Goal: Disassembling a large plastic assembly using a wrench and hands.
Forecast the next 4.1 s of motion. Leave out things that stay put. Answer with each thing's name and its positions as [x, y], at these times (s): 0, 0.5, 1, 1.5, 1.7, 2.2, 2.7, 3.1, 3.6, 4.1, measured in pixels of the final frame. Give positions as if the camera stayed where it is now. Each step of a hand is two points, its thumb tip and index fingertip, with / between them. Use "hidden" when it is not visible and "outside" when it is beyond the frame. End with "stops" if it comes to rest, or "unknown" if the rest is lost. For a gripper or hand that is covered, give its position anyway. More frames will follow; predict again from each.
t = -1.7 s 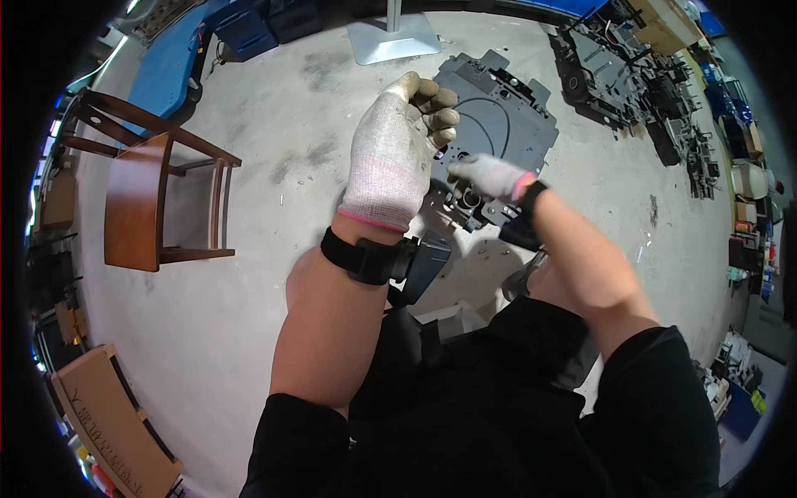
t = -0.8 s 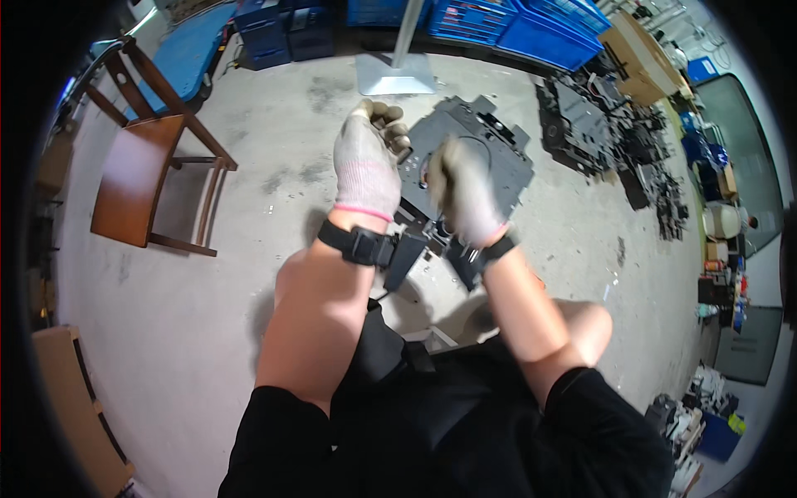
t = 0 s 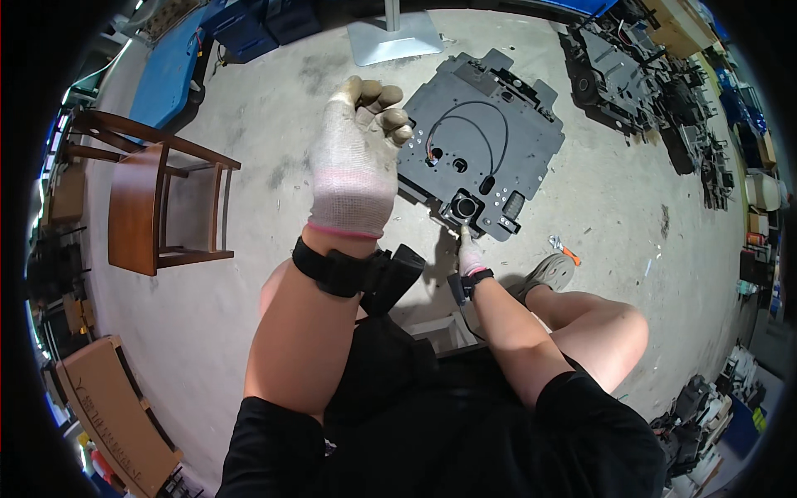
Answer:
large grey plastic chassis assembly: [478, 141] [478, 141] [478, 141] [478, 141] [478, 141] [478, 141] [478, 141] [462, 142] [471, 137] [478, 119]
left hand: [342, 86]/[365, 95] [340, 80]/[364, 87] [331, 89]/[353, 95] [340, 73]/[358, 83] [342, 66]/[361, 76] [343, 67]/[365, 76] [354, 74]/[373, 83] [340, 79]/[359, 90] [348, 86]/[369, 96] [346, 86]/[363, 96]
right hand: [457, 225]/[450, 238] [456, 229]/[448, 247] [454, 215]/[452, 235] [464, 217]/[453, 238] [467, 219]/[451, 238] [467, 225]/[459, 240] [456, 243]/[447, 248] [486, 235]/[468, 242] [512, 221]/[496, 229] [525, 182]/[526, 187]

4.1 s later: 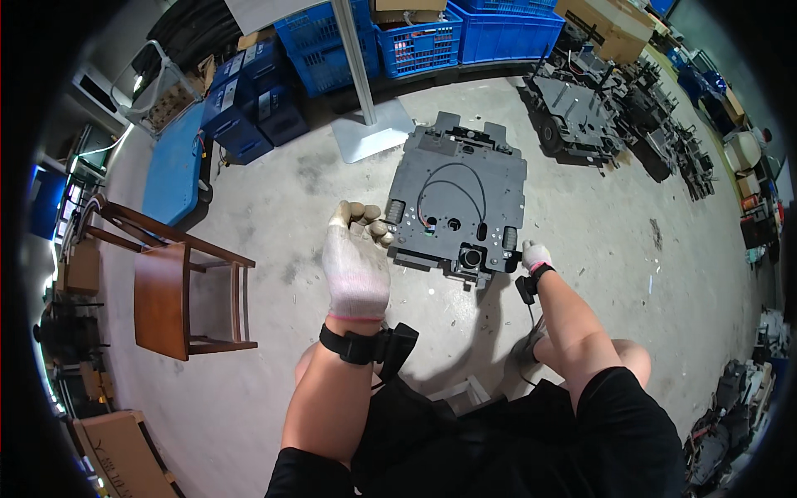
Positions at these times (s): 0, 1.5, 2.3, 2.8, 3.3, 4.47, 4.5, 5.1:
large grey plastic chassis assembly: [457, 199] [493, 230] [479, 235] [474, 240] [454, 217] [460, 218] [469, 218] [471, 213]
left hand: [337, 205]/[351, 211] [360, 201]/[373, 208] [339, 202]/[357, 208] [348, 201]/[366, 207] [474, 301]/[471, 303] [482, 289]/[481, 290] stops
right hand: [517, 242]/[519, 246] [475, 299]/[481, 280] [484, 301]/[486, 282] [508, 286]/[509, 285] [511, 271]/[510, 278] [509, 278]/[514, 276] [525, 275]/[531, 273] [551, 298]/[551, 289]

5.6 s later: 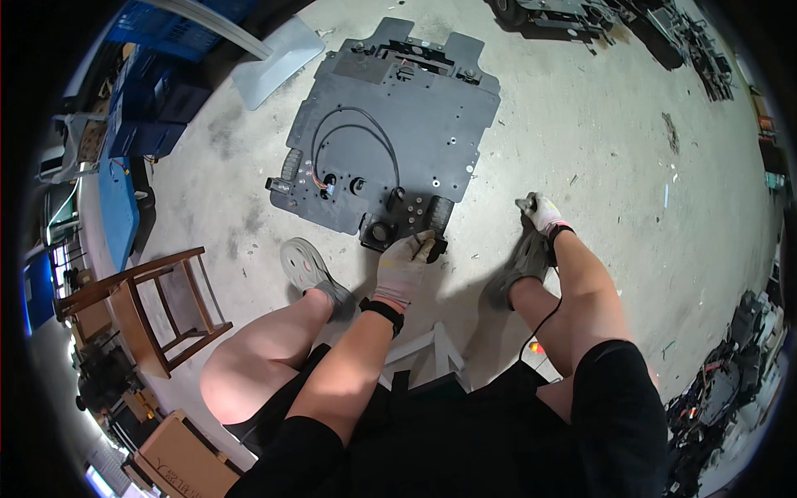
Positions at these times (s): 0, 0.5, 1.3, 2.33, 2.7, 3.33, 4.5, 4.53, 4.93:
large grey plastic chassis assembly: [387, 133] [377, 142] [371, 149] [375, 144] [373, 146] [376, 144] [378, 137] stops
orange-handled adjustable wrench: [528, 208] [453, 293] [412, 304] [418, 300] [419, 300] [423, 294] [438, 251] [437, 252] [441, 217]
left hand: [444, 242]/[443, 234] [440, 232]/[436, 230] [440, 233]/[442, 236] [440, 238]/[444, 231] [439, 238]/[444, 230] [440, 236]/[444, 231] [453, 222]/[451, 218] [456, 217]/[453, 215] [452, 213]/[450, 217]
right hand: [539, 211]/[544, 202] [465, 225]/[461, 222] [439, 241]/[432, 242] [427, 254]/[438, 243] [433, 254]/[446, 239] [435, 254]/[448, 240] [469, 237]/[478, 220] [470, 236]/[481, 219] [474, 212]/[485, 192]

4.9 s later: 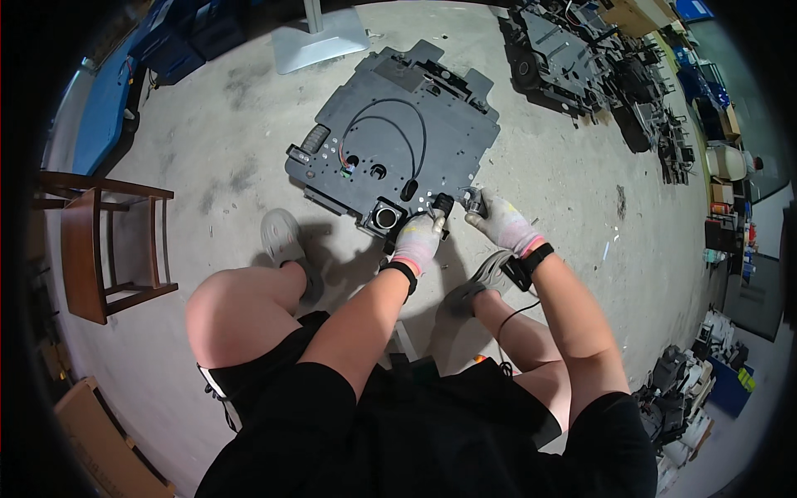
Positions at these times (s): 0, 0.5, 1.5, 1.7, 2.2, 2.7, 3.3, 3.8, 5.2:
orange-handled adjustable wrench: [476, 205] [465, 260] [453, 231] [453, 230] [448, 234] [450, 231] [438, 243] [436, 238] [441, 233]
left hand: [442, 220]/[437, 224] [440, 220]/[435, 220] [417, 234]/[411, 237] [420, 229]/[413, 231] [421, 230]/[413, 230] [423, 220]/[416, 220] [419, 231]/[410, 228] [420, 227]/[408, 230] [421, 233]/[403, 236]
right hand: [470, 219]/[480, 207] [455, 243]/[461, 234] [462, 239]/[465, 230] [461, 239]/[465, 230] [458, 243]/[460, 235] [459, 242]/[460, 233] [444, 247]/[447, 248] [444, 237]/[452, 245] [447, 239]/[450, 238]

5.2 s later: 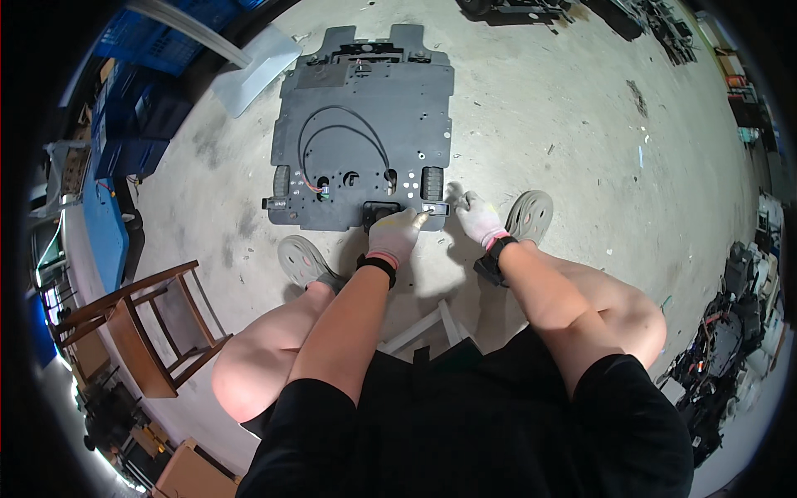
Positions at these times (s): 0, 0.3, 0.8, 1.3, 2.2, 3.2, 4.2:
large grey plastic chassis assembly: [362, 131] [366, 128] [366, 130] [378, 123] [394, 109] [384, 114] [384, 114]
orange-handled adjustable wrench: [458, 199] [451, 201] [441, 208] [459, 216] [455, 237] stops
thin metal hex key: [430, 213] [438, 207] [434, 210] [434, 218] [434, 213] [412, 183] [412, 181]
left hand: [424, 216]/[410, 224] [435, 209]/[420, 217] [432, 209]/[420, 216] [442, 218]/[453, 223] [431, 228]/[426, 229] [397, 174]/[397, 170] [393, 173]/[394, 169]
right hand: [459, 209]/[463, 205] [443, 214]/[453, 182] [440, 211]/[457, 199] [452, 217]/[456, 210] [478, 192]/[484, 193] [429, 188]/[433, 182] [430, 189]/[433, 184]

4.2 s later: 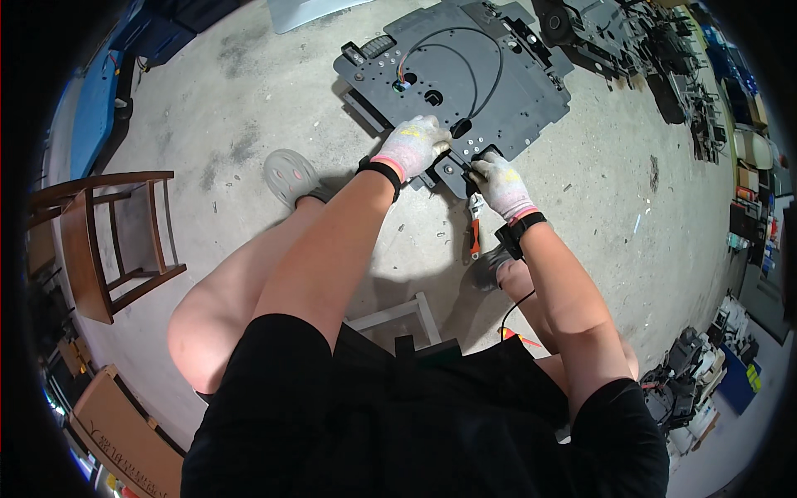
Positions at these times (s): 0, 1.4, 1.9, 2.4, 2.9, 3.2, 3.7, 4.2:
thin metal hex key: [458, 161] [456, 170] [457, 170] [453, 186] hidden hidden hidden [464, 170]
left hand: [446, 146]/[445, 142] [438, 169]/[438, 167] [452, 173]/[431, 176] [456, 196]/[454, 204] [453, 200]/[454, 198] [461, 215]/[458, 215] [470, 178]/[467, 176] [457, 170]/[456, 170]
right hand: [472, 175]/[475, 172] [475, 179]/[472, 171] [452, 196]/[484, 158] [479, 196]/[495, 165] [454, 181]/[461, 185] [463, 183]/[477, 184] [485, 156]/[491, 161] [475, 162]/[474, 157]

